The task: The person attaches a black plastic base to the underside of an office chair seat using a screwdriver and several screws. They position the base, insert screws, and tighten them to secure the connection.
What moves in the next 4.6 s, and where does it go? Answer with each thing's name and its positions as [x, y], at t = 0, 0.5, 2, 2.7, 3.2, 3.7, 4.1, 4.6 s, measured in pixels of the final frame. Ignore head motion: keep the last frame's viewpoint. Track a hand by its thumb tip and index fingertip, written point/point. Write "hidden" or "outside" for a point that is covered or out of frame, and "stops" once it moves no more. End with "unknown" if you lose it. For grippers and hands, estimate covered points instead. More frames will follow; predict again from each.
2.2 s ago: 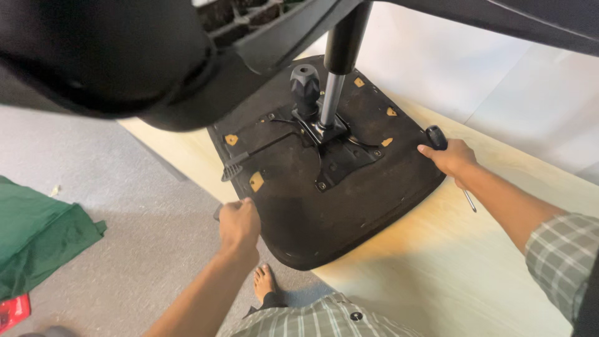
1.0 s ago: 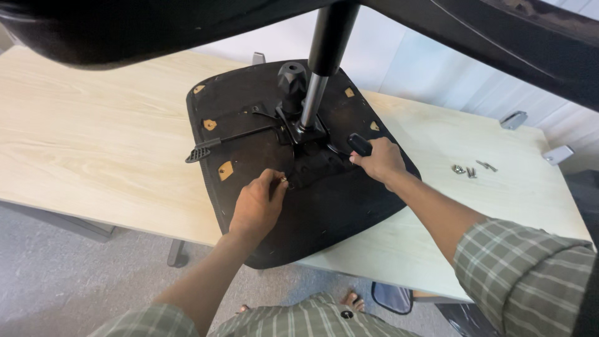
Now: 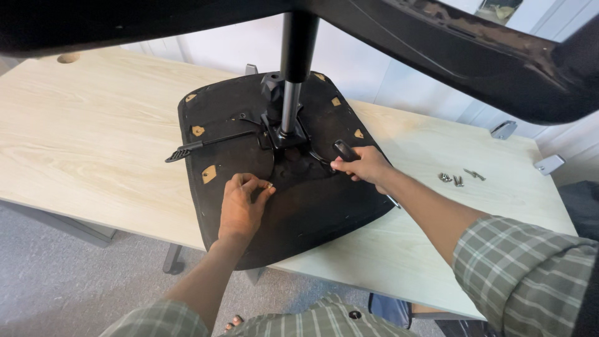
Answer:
black-handled screwdriver: [360, 167] [355, 161] [361, 165] [301, 144] [322, 155] [322, 156] [306, 154] [293, 147]
left hand: [273, 189]/[266, 186] [265, 180]/[258, 177] [272, 190]/[267, 186] [275, 191]/[272, 180] [270, 188]/[267, 185] [270, 191]/[269, 186] [269, 190]/[262, 173] [272, 193]/[265, 174]
right hand: [333, 166]/[339, 166] [334, 169]/[342, 167] [335, 166]/[341, 163] [279, 139]/[291, 152] [308, 140]/[310, 153] [310, 141]/[310, 155] [299, 142]/[307, 141] [279, 141]/[292, 137]

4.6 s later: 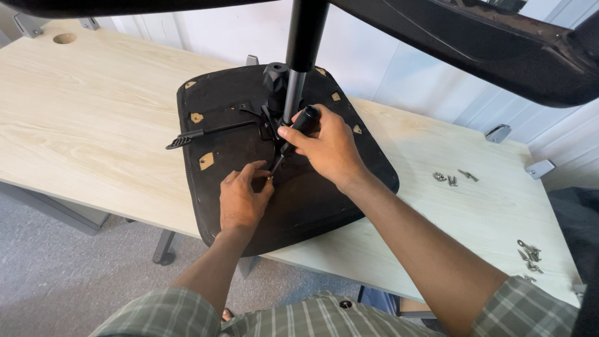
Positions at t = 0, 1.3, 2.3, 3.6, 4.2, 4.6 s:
black-handled screwdriver: [295, 138] [275, 137] [276, 130] [278, 129] [269, 128] [261, 130]
left hand: [270, 184]/[263, 165] [274, 178]/[268, 174] [272, 176]/[269, 172] [287, 174]/[265, 149] [286, 144]/[257, 109] [262, 139]/[256, 108]
right hand: [282, 130]/[294, 127] [257, 131]/[293, 128] [274, 133]/[267, 106] [247, 133]/[290, 126] [258, 133]/[278, 113] [277, 125]/[283, 117]

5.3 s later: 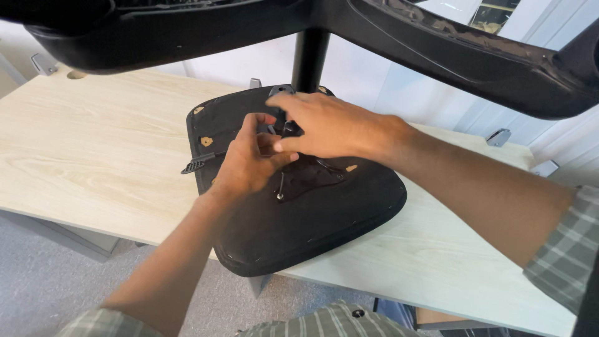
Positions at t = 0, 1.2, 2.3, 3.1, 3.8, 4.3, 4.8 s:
silver screw: [280, 197] [279, 196] [278, 196] [279, 198] [284, 180] [282, 184] [278, 190]
left hand: [295, 158]/[271, 126] [293, 157]/[272, 122] [289, 161]/[274, 126] [291, 158]/[274, 130] [287, 185]/[287, 181] [293, 183]/[278, 170] [289, 162]/[270, 129]
right hand: [269, 146]/[272, 109] [271, 150]/[281, 130] [266, 145]/[280, 124] [276, 147]/[272, 137] [281, 148]/[268, 131] [257, 153]/[295, 143] [270, 154]/[256, 128]

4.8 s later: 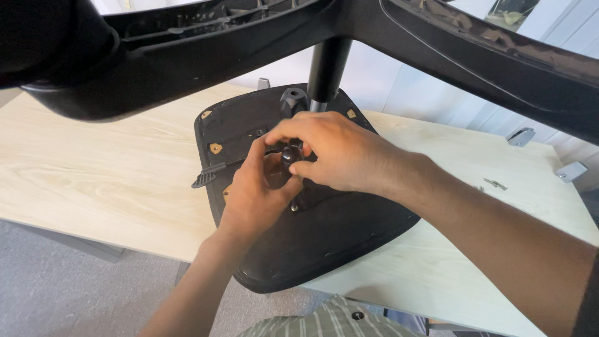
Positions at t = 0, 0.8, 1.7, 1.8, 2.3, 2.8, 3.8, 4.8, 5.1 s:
black-handled screwdriver: [291, 166] [297, 163] [301, 161] stops
left hand: [304, 176]/[284, 141] [313, 180]/[285, 127] [312, 176]/[290, 130] [306, 174]/[291, 131] [313, 176]/[290, 131] [315, 177]/[290, 129] [304, 176]/[292, 126] stops
right hand: [286, 170]/[271, 142] [291, 168]/[295, 149] [293, 169]/[310, 151] [293, 169]/[298, 137] [294, 170]/[322, 159] [292, 166]/[311, 153] [292, 164]/[299, 134] [293, 166]/[314, 152] [298, 165]/[293, 150]

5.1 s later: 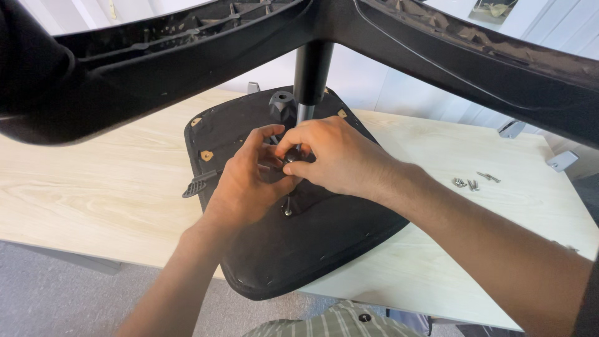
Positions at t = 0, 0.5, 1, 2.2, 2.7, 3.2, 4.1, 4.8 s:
right hand: [286, 171]/[281, 156] [278, 169]/[301, 159] [284, 162]/[282, 145] [284, 161]/[286, 148] [279, 161]/[308, 156] [280, 166]/[281, 156] [278, 155]/[295, 151] [270, 152]/[299, 152]

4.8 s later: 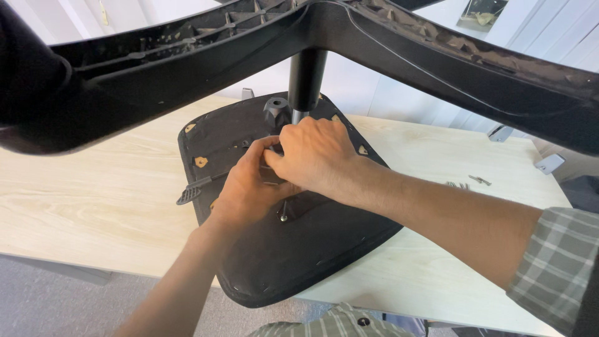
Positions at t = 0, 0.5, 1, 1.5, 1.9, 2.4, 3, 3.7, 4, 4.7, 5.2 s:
black-handled screwdriver: [284, 168] [286, 173] [288, 169] [287, 176] [288, 174] [283, 169] [285, 175] [286, 176] stops
left hand: [302, 186]/[279, 140] [292, 179]/[272, 138] [299, 179]/[286, 142] [300, 183]/[294, 151] [294, 183]/[293, 155] [294, 184]/[296, 167] [293, 189]/[302, 179] [297, 190]/[303, 186] [300, 191]/[307, 177] stops
right hand: [269, 156]/[297, 157] [285, 172]/[282, 160] [284, 174]/[297, 162] [289, 173]/[289, 161] [272, 162]/[295, 163] [285, 170]/[288, 161] [270, 167]/[305, 168] [273, 157]/[312, 159] [295, 166]/[298, 158] [282, 169]/[304, 170] [284, 178]/[289, 170]

